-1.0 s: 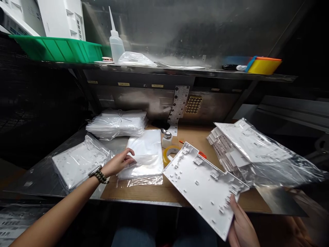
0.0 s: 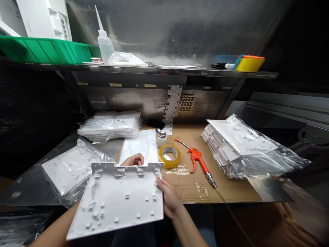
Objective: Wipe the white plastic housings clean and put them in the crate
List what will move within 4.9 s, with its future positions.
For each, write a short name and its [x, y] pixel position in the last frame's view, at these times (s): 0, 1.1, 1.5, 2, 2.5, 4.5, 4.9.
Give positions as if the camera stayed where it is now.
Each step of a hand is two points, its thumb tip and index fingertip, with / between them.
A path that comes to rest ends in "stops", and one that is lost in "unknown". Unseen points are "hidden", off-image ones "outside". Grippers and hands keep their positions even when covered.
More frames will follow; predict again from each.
white plastic housing: [121, 198] [171, 191] [192, 167] [211, 145] [227, 127] [239, 134] [239, 134]
clear plastic bag: [139, 149] [137, 157] [188, 146] [216, 142] [240, 139] [249, 141] [249, 141]
white plastic housing: hidden hidden hidden hidden hidden [182, 170] [149, 186]
left hand: [144, 166]/[142, 164] [145, 160]/[150, 141] [165, 179]/[183, 159] unknown

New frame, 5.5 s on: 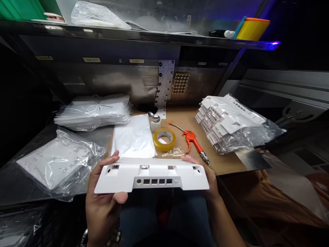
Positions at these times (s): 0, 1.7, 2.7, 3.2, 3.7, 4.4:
white plastic housing: [153, 175] hidden hidden [116, 162] [114, 161] [117, 160]
small white wiping cloth: [164, 141] [161, 139] [156, 114] [138, 153] [136, 162] [124, 179]
right hand: [190, 171]/[188, 157] [158, 140]/[161, 139] [158, 115]/[158, 115] [139, 155]/[136, 152] [136, 160]/[133, 156] [121, 181]/[115, 178]

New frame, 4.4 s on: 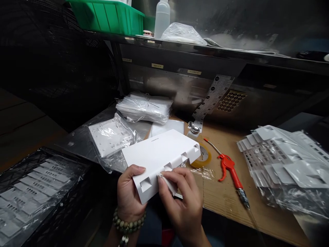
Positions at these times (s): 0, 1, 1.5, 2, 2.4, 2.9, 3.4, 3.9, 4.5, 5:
white plastic housing: [160, 158] [165, 163] [166, 162] [173, 173] [170, 174] [188, 178] [193, 170] [199, 173] [185, 158] [180, 159]
small white wiping cloth: [166, 180] [223, 161] [234, 179] [233, 172] [233, 173] [240, 174] [252, 177] [264, 181] [277, 183] [164, 190]
left hand: [145, 166]/[143, 148] [140, 168]/[137, 150] [120, 163]/[135, 151] [113, 163]/[139, 156] unknown
right hand: [165, 181]/[163, 176] [222, 160]/[222, 155] [238, 182]/[240, 177] [237, 173]/[230, 166] [238, 176]/[230, 168] [241, 177]/[233, 170] [265, 179]/[247, 170] [276, 181]/[260, 172] [277, 183]/[270, 176] [170, 195]/[166, 189]

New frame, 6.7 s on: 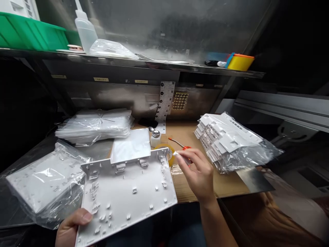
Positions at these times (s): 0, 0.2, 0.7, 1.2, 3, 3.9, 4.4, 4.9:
white plastic housing: [129, 194] [132, 197] [145, 195] [139, 206] outside hidden hidden [126, 228]
small white wiping cloth: [176, 154] [176, 154] [164, 159] [133, 166] [164, 155] stops
left hand: [88, 218]/[95, 192] [93, 220]/[99, 192] [126, 218]/[126, 176] [134, 222]/[128, 174] outside unknown
right hand: [181, 158]/[177, 155] [178, 155]/[175, 154] [168, 163]/[164, 160] [137, 172]/[131, 167] unknown

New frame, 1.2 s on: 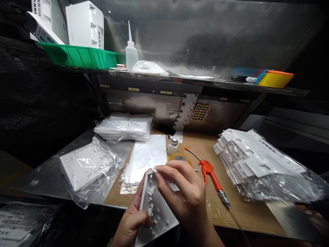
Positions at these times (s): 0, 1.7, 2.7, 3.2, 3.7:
white plastic housing: [156, 209] outside hidden hidden [141, 229]
small white wiping cloth: [155, 169] [179, 165] stops
left hand: [152, 224]/[147, 176] outside unknown

